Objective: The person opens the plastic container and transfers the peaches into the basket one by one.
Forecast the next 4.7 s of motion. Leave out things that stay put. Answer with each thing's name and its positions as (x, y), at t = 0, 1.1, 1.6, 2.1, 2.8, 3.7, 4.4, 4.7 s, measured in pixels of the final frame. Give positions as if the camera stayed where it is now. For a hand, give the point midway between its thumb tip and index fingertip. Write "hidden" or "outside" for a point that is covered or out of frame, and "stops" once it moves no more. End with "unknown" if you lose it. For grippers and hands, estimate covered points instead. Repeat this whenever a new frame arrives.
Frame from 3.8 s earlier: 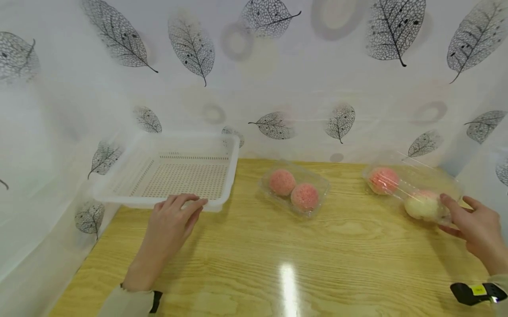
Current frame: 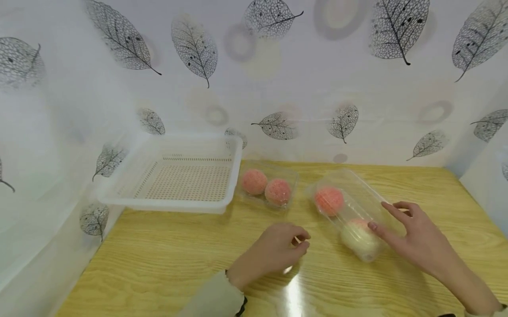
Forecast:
pale yellow peach with pink blush: (360, 235) (352, 237) (352, 237) (350, 233) (344, 233) stops
left hand: (309, 244) (336, 249) (338, 253) (339, 253) (338, 250) (339, 255) (343, 258) (333, 244)
right hand: (377, 215) (365, 239) (361, 237) (359, 244) (356, 243) (363, 253) stops

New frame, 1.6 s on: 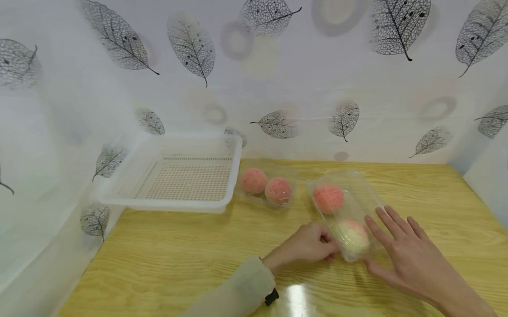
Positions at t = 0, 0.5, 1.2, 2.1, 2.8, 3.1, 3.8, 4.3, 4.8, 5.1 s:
large clear plastic clamshell container: (349, 215) (353, 214) (352, 213) (354, 212) (354, 213) (353, 211) (360, 214) (365, 218) stops
pale yellow peach with pink blush: (352, 237) (350, 233) (344, 233) (345, 233) (347, 233) (345, 232) (361, 239) (365, 242) stops
left hand: (338, 253) (338, 253) (338, 250) (339, 255) (343, 258) (333, 244) (321, 206) (319, 195) stops
right hand: (361, 237) (359, 245) (356, 243) (363, 253) (361, 253) (364, 251) (373, 248) (379, 251) (379, 254) (379, 256)

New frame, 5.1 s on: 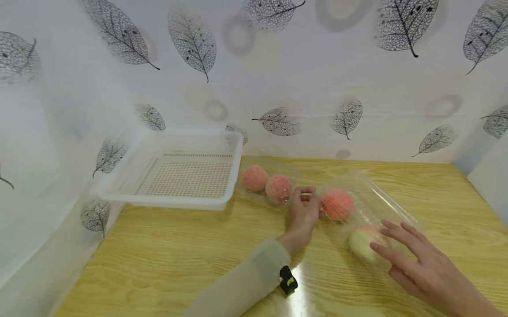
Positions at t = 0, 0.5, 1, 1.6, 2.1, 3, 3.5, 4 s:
large clear plastic clamshell container: (367, 218) (366, 216) (364, 210) (360, 205) (357, 198) (357, 191) (359, 189) (366, 183)
pale yellow peach with pink blush: (367, 243) (364, 238) (353, 231) (348, 225) (344, 219) (341, 212) (342, 208) (342, 202)
left hand: (317, 194) (327, 210) (337, 243) (331, 238) (332, 231) (328, 220) (328, 214) (328, 208)
right hand: (381, 256) (376, 255) (363, 246) (368, 229) (387, 215) (390, 212) (402, 206) (414, 197)

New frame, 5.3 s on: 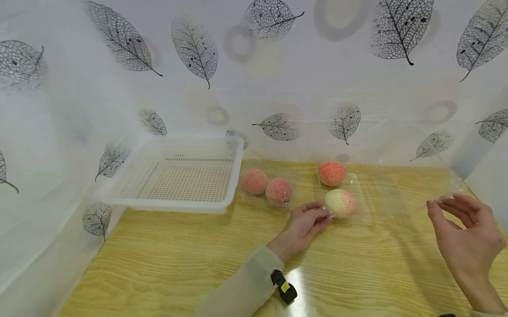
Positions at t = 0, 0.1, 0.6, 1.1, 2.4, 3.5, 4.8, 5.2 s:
large clear plastic clamshell container: (375, 185) (375, 186) (376, 188) (377, 191) stops
left hand: (326, 208) (326, 208) (326, 208) (326, 208) (327, 207) (326, 206) (235, 211) (193, 215)
right hand: (444, 198) (445, 199) (442, 205) (444, 204) (467, 212) (456, 220) (450, 210) (426, 208)

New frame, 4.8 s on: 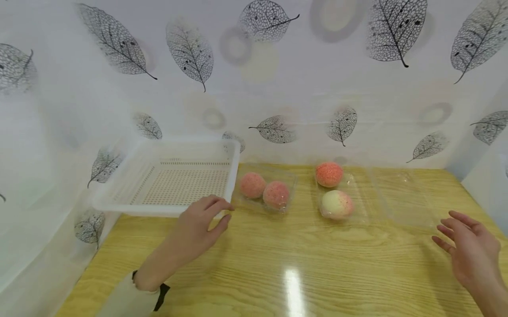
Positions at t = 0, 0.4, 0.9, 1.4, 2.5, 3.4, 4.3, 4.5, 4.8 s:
pale yellow peach with pink blush: (337, 204) (337, 204) (337, 204) (337, 204) (343, 201) (344, 200) (346, 191) (343, 189) (335, 186)
left hand: (232, 216) (189, 220) (175, 210) (172, 213) (174, 212) (172, 213) (169, 212) stops
right hand: (447, 212) (424, 210) (387, 206) (349, 201) (337, 200) (338, 199) (342, 190) (338, 188) (331, 185)

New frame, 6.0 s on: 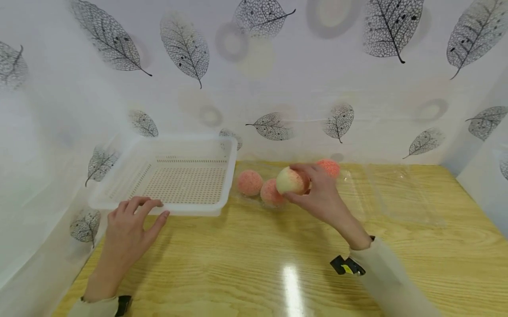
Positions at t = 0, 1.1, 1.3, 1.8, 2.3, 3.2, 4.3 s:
pale yellow peach with pink blush: (292, 181) (263, 180) (258, 179) (244, 178) (230, 176) (211, 180) (194, 187)
right hand: (288, 182) (258, 180) (252, 180) (238, 179) (224, 176) (202, 180) (185, 191)

